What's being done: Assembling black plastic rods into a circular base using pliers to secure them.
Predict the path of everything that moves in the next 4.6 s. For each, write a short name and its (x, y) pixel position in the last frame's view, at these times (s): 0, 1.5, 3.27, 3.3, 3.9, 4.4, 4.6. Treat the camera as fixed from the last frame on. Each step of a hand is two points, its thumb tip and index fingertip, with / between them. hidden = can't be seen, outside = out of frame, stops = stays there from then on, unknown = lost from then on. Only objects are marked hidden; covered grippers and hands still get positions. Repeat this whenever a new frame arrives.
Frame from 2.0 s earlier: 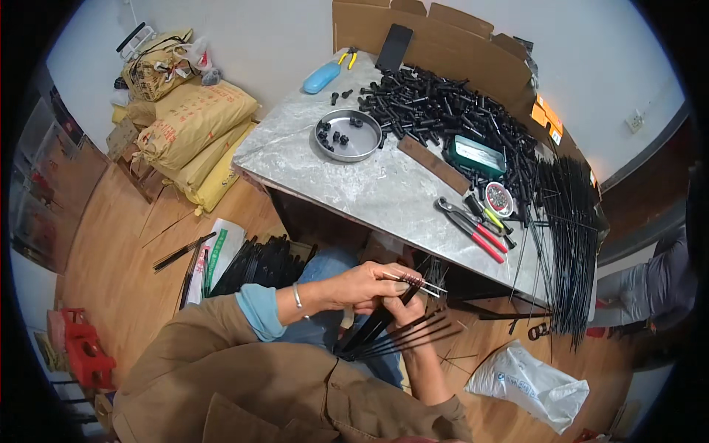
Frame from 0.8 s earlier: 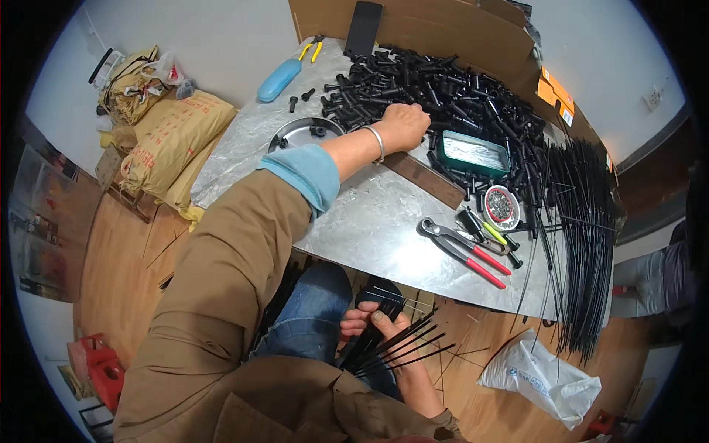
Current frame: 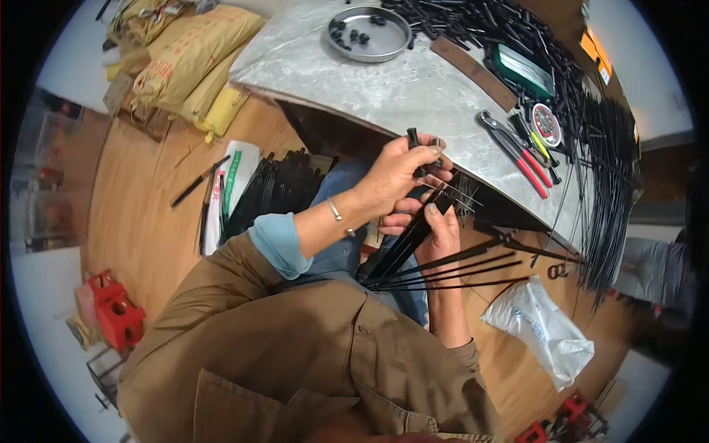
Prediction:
left hand: (438, 149)/(443, 148) (438, 169)/(444, 171) (441, 164)/(440, 160) (441, 164)/(440, 160) (444, 167)/(441, 162) stops
right hand: (433, 203)/(422, 195) (436, 213)/(421, 210) (432, 210)/(420, 203) (432, 210)/(420, 202) (430, 209)/(416, 205) (428, 207)/(417, 201) (423, 205)/(421, 198)

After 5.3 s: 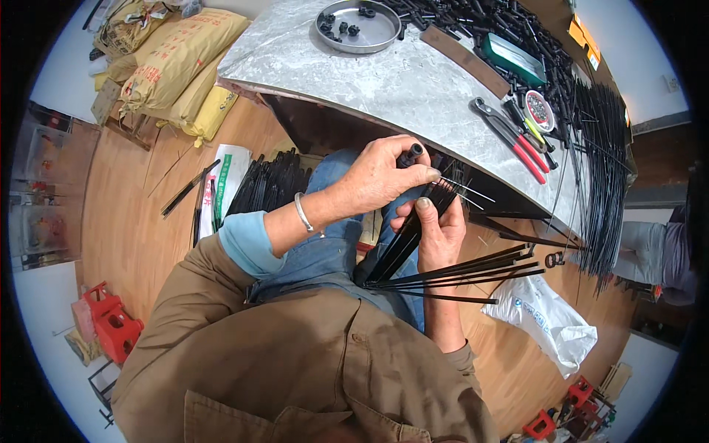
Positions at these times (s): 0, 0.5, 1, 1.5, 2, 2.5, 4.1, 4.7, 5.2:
black plastic cylindrical base: (407, 158) (394, 171) (386, 164) (387, 172) (389, 173) (393, 173) (440, 148) stops
left hand: (435, 177)/(423, 175) (426, 185)/(424, 174) (421, 181)/(418, 168) (423, 182)/(422, 172) (422, 181)/(426, 176) (427, 183)/(427, 184) (444, 150)/(453, 146) (447, 139)/(445, 155) (447, 146)/(447, 155)
right hand: (423, 195)/(423, 189) (422, 192)/(420, 184) (409, 197)/(403, 192) (414, 198)/(401, 198) (407, 200)/(397, 205) (416, 197)/(418, 185) (417, 191)/(416, 186) stops

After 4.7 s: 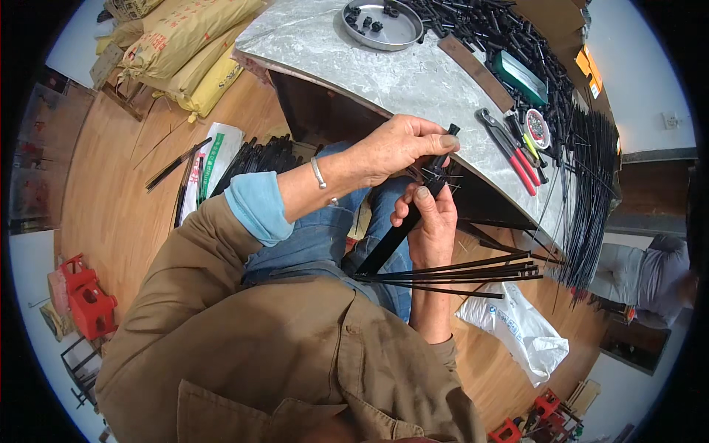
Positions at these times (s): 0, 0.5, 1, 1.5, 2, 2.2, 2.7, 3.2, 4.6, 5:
bundle of black rods threaded with wire: (397, 236) (398, 234) (395, 235) (401, 230) (399, 236) (400, 236) (408, 235) (404, 225) (411, 223) (414, 224)
black plastic cylindrical base: (444, 150) (445, 150) (444, 151) (444, 157) (449, 168) (446, 168) (454, 166) (466, 162) (465, 161) (467, 155)
left hand: (457, 142)/(452, 157) (455, 149)/(452, 158) (450, 145)/(451, 151) (432, 190)/(437, 170) (429, 198)/(439, 183) (429, 198)/(438, 182) (428, 183)/(442, 167) (445, 184)/(445, 162) (453, 191)/(455, 178) (455, 182)/(457, 167)
right hand: (423, 187)/(418, 180) (424, 185)/(420, 180) (423, 187)/(417, 181) (419, 197)/(415, 192) (425, 205)/(409, 199) (424, 204)/(406, 190) (428, 201)/(419, 182) (438, 185)/(435, 172) (440, 191)/(429, 202) (435, 191)/(434, 209)

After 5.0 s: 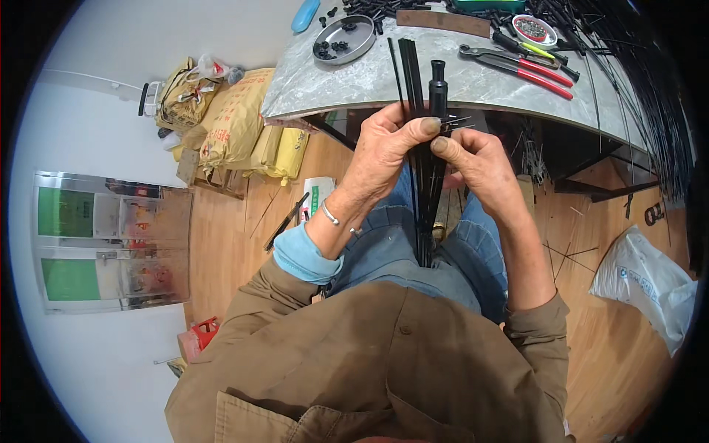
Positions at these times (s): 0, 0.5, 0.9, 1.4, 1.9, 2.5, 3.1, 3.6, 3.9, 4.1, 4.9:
bundle of black rods threaded with wire: (425, 183) (425, 188) (420, 193) (406, 181) (409, 180) (408, 167) (399, 155) (393, 164) (390, 167) (390, 168) (380, 177)
black plastic cylindrical base: (438, 94) (444, 101) (437, 107) (411, 91) (417, 89) (421, 93) (405, 80) (394, 81) (394, 81) (394, 82) (388, 93)
red-handled pliers: (515, 68) (515, 68) (515, 68) (515, 68) (515, 68) (515, 68) (499, 67) (473, 145) (468, 138) (466, 148) (454, 159)
left hand: (431, 123)/(437, 110) (429, 125)/(441, 116) (417, 129)/(441, 126) (398, 106)/(427, 119) (406, 105)/(432, 118) (412, 113)/(436, 123) (400, 90)/(424, 121) (389, 94)/(416, 123) (389, 97)/(417, 120) (388, 99)/(418, 122) (375, 113)/(417, 138)
right hand: (433, 143)/(449, 162) (432, 150)/(444, 163) (420, 160)/(436, 156) (411, 135)/(419, 115) (448, 128)/(449, 132) (505, 87)/(506, 91) (518, 76)/(530, 75) (498, 166)/(507, 150) (509, 157)/(508, 140) (490, 181)/(496, 169) (472, 207)/(474, 193)

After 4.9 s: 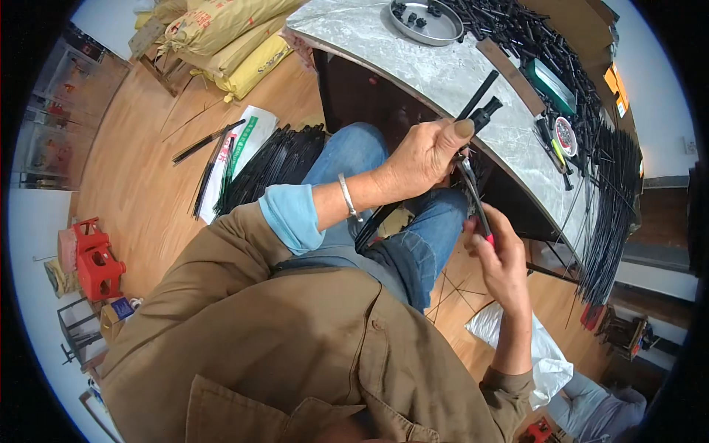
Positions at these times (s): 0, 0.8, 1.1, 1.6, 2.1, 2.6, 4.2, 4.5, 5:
bundle of black rods threaded with wire: (415, 177) (420, 182) (424, 183) (425, 181) (424, 181) (425, 183) (429, 187) (419, 181) (423, 178)
black plastic cylindrical base: (480, 117) (487, 128) (491, 132) (493, 132) (493, 129) (497, 135) (495, 135) (479, 118) (483, 121)
red-handled pliers: (474, 197) (455, 227) (472, 230) (466, 227) (464, 223) (491, 223) (484, 223) (504, 208) (502, 197)
left hand: (470, 130)/(462, 163) (471, 134)/(465, 165) (471, 132)/(467, 175) (472, 127)/(467, 177) (474, 123)/(469, 172) (479, 125)/(458, 173) (485, 139)/(461, 175) (476, 130)/(463, 163) (487, 138)/(461, 163)
right hand: (467, 243)/(469, 230) (451, 247)/(430, 259) (473, 253)/(444, 248) (460, 243)/(445, 261) (454, 237)/(443, 257) (484, 244)/(481, 262) (473, 249)/(481, 255) (498, 240)/(517, 229) (513, 237)/(527, 215)

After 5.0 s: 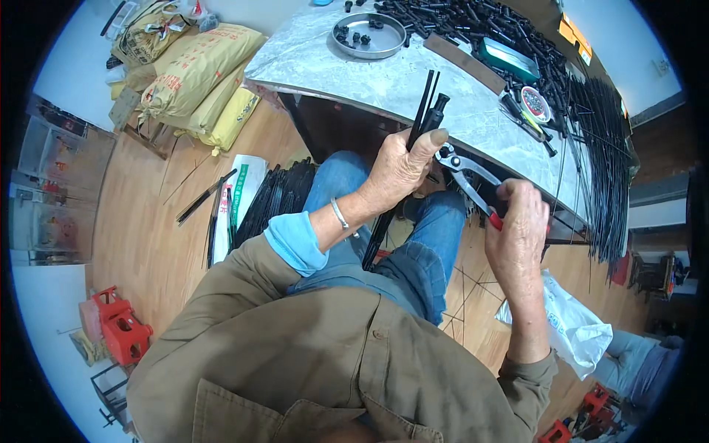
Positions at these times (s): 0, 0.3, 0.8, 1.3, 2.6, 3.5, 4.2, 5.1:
bundle of black rods threaded with wire: (393, 188) (393, 189) (412, 195) (413, 195) (394, 189) (393, 184) (399, 193) (401, 190)
black plastic cylindrical base: (434, 117) (433, 118) (450, 132) (453, 136) (441, 121) (438, 116) (452, 131) (454, 127)
red-handled pliers: (476, 183) (465, 192) (461, 222) (462, 229) (471, 201) (479, 188) (465, 215) (443, 224)
left hand: (441, 133)/(427, 164) (445, 139)/(431, 164) (461, 144)/(446, 169) (443, 140)/(445, 173) (434, 127)/(443, 162) (432, 123)/(440, 155) (444, 136)/(445, 175) (438, 124)/(448, 174)
right hand: (499, 218)/(505, 193) (473, 223)/(486, 206) (457, 266)/(458, 245) (458, 268)/(460, 253) (479, 234)/(486, 207) (499, 224)/(500, 197) (464, 256)/(462, 230) (445, 233)/(432, 263)

